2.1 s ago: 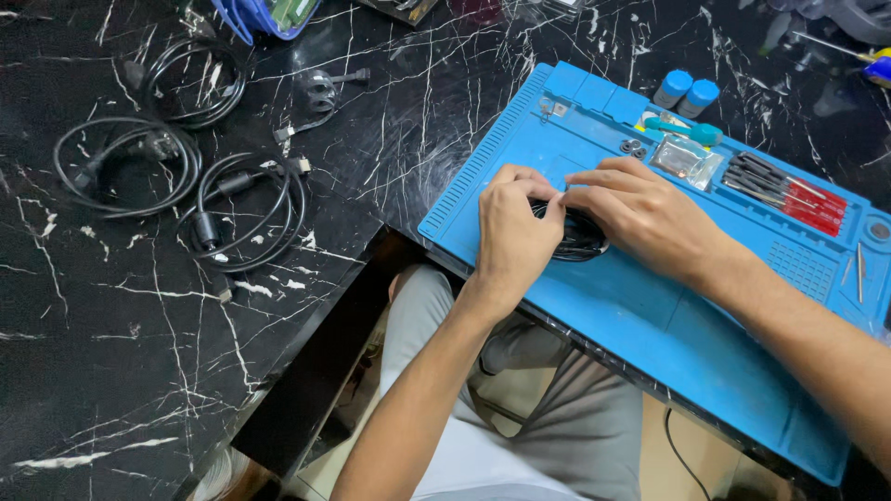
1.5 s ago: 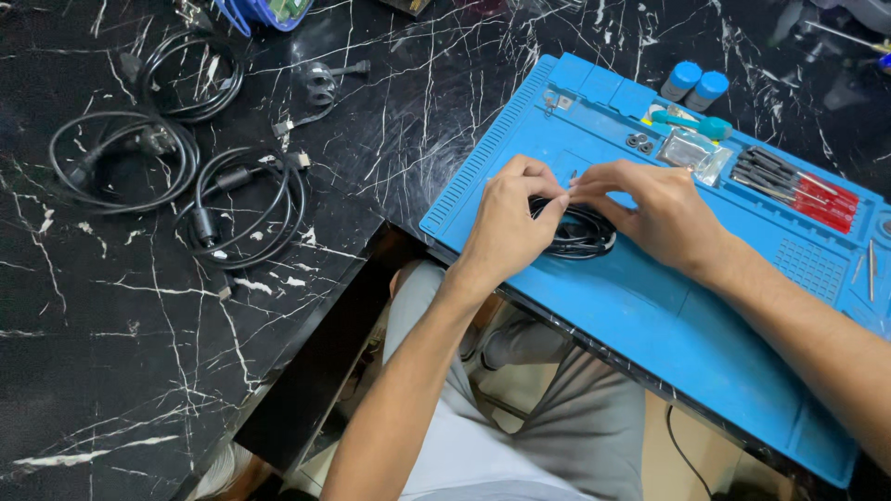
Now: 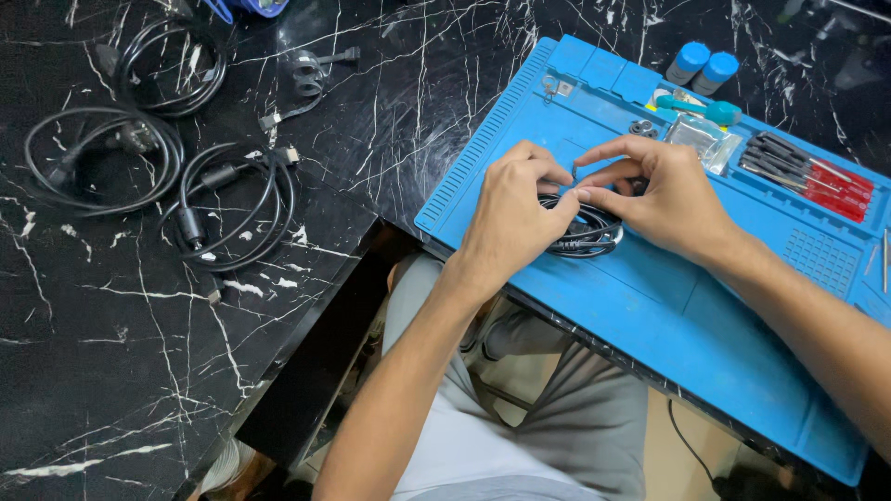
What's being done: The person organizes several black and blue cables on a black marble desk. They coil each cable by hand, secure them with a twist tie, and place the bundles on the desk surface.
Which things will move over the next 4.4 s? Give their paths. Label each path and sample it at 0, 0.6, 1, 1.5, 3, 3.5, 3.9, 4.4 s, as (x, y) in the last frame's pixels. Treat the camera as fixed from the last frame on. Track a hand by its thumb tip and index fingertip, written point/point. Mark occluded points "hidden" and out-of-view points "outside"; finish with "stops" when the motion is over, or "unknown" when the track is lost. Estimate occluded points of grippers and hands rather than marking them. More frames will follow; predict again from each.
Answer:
left hand: (575, 191)/(576, 183) (567, 190)/(568, 201) (564, 188)/(563, 201) (564, 191)/(564, 198) (553, 193)/(551, 158) (607, 242)/(556, 208) (614, 296)/(558, 221) (603, 294)/(557, 244)
right hand: (576, 196)/(577, 166) (595, 198)/(593, 169) (589, 195)/(600, 185) (587, 206)/(599, 179) (569, 206)/(564, 198) (568, 201)/(574, 196) (582, 203)/(583, 201) (618, 210)/(566, 210)

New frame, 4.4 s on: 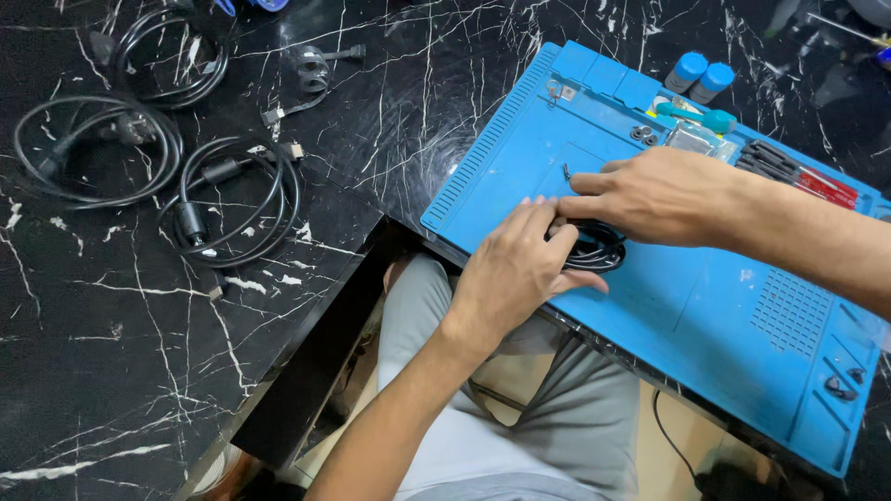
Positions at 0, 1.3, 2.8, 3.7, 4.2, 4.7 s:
left hand: (604, 292)/(559, 242) (607, 262)/(558, 229) (603, 265)/(558, 233) (604, 261)/(563, 220) (586, 226)/(567, 200) (579, 236)/(569, 221)
right hand: (617, 211)/(566, 210) (606, 218)/(590, 214) (572, 206)/(608, 210) (565, 207)/(610, 217) (598, 251)/(589, 212) (602, 248)/(588, 209)

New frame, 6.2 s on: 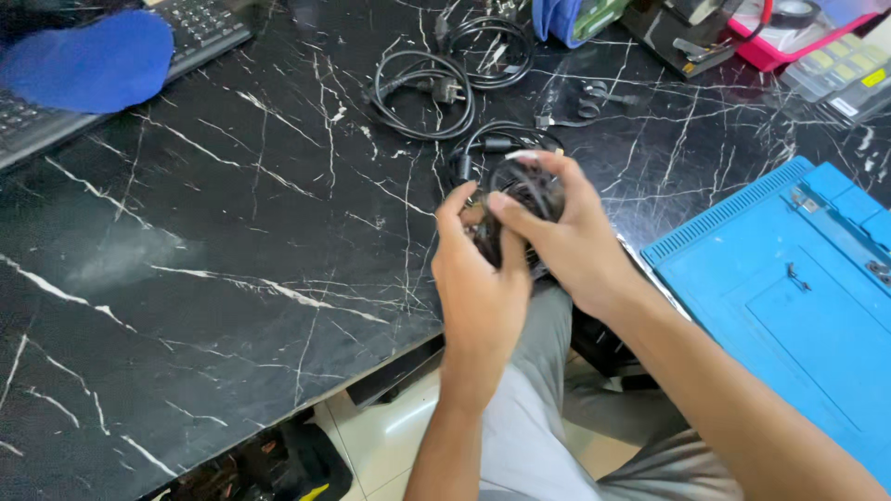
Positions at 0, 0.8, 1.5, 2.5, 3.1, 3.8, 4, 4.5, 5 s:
small coiled black cable: (518, 209) (359, 191) (329, 196) stops
coiled blue USB cable: hidden hidden hidden outside outside (502, 161) (667, 163) (871, 261) (770, 292)
left hand: (503, 219)/(472, 187) (345, 186)/(305, 170) (175, 234)/(160, 241) outside outside (417, 135)/(434, 108) (607, 177)/(668, 37) (852, 210)/(832, 213) (797, 220)/(737, 260)
right hand: (496, 200)/(512, 163) (357, 211)/(366, 162) (273, 271)/(261, 204) outside outside (540, 127)/(530, 54) (695, 151)/(696, 109) outside outside/(889, 319)

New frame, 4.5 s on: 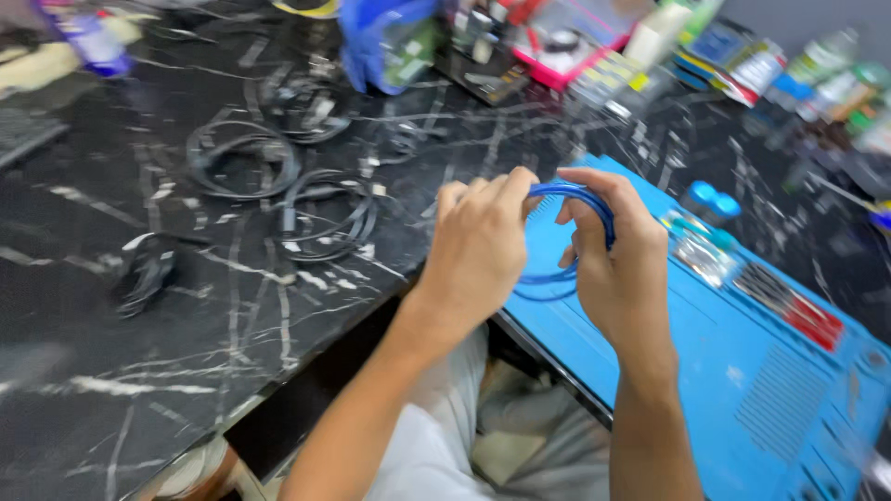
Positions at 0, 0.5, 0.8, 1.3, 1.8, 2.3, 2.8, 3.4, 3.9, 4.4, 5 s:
coiled blue USB cable: (560, 237) (549, 275) (557, 279) (563, 276) (578, 283) (574, 284) (578, 286) (582, 291) (571, 287) (583, 286) (570, 279)
thin black twist tie: (590, 254) (590, 254) (590, 254) (614, 233) (593, 238) (595, 239) (593, 238) (601, 248) (603, 227) (608, 213) (609, 203)
left hand: (535, 199)/(528, 203) (551, 210)/(519, 253) (566, 219)/(545, 252) (569, 233)/(547, 238) (582, 222)/(574, 211) (597, 244)/(593, 248) (587, 240)/(582, 251) (587, 244)/(576, 259) (563, 222)/(547, 245) (578, 221)/(569, 240) (571, 248)/(563, 236)
right hand: (578, 207)/(562, 180) (644, 260)/(644, 276) (599, 264)/(605, 255) (623, 242)/(624, 244) (601, 256)/(603, 252) (607, 243)/(606, 248) (607, 245)/(609, 245) (617, 255)/(624, 259) (655, 237)/(660, 249) (677, 197)/(667, 210) (631, 210)/(625, 213)

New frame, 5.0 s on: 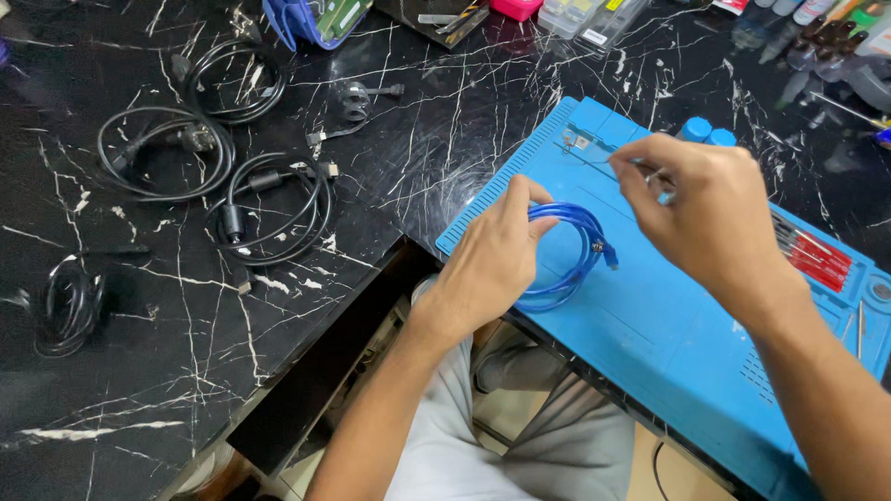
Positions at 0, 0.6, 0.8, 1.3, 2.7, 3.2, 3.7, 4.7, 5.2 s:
thin black twist tie: (592, 163) (563, 225) (556, 241) hidden hidden hidden (561, 216) (552, 212) (547, 209)
left hand: (553, 220)/(542, 208) (548, 216)/(563, 215) (556, 222)/(565, 222) (574, 218)/(597, 221) (547, 212)/(563, 212) (560, 214)/(562, 212) (550, 202)/(555, 209) (550, 212)/(557, 203) (541, 196)/(552, 183)
right hand: (617, 170)/(610, 173) (569, 213)/(580, 236) (571, 231)/(566, 242) (581, 223)/(599, 250) (556, 215)/(559, 212) (561, 211)/(567, 195) (570, 218)/(565, 213) (545, 212)/(552, 203) (551, 216)/(547, 207)

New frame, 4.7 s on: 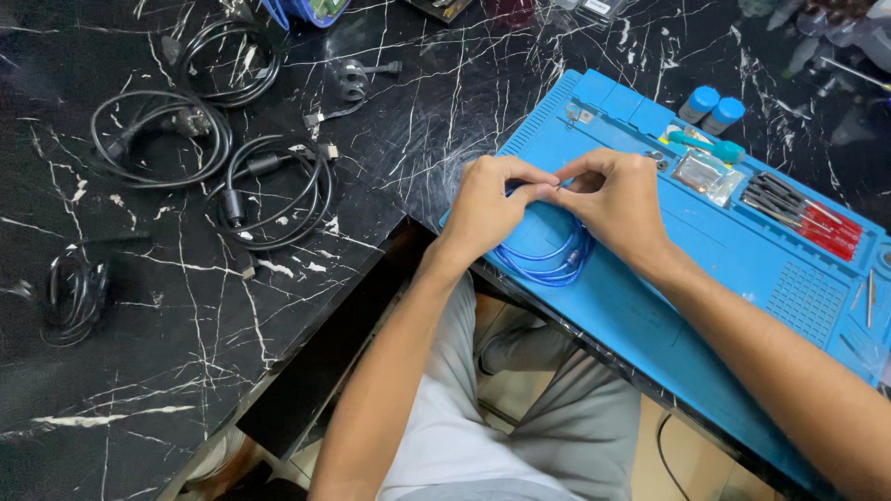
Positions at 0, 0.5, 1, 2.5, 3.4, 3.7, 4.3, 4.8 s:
coiled blue USB cable: (544, 238) (544, 239) (547, 237) (552, 235) (430, 302) (409, 297) (307, 165) (212, 175)
thin black twist tie: (555, 188) (550, 186) hidden (569, 188) (396, 246) (376, 243) hidden hidden
left hand: (553, 188)/(560, 178) (544, 172)/(555, 158) (565, 177)/(570, 158) (533, 184)/(549, 163) (370, 273)/(351, 224) (351, 272)/(340, 227) (249, 223)/(195, 206) (205, 197)/(185, 213)
right hand: (547, 189)/(555, 179) (554, 192)/(550, 183) (550, 189)/(586, 187) (585, 218)/(580, 172) (411, 293)/(439, 280) (407, 273)/(436, 269) (311, 135)/(327, 141) (210, 138)/(243, 142)

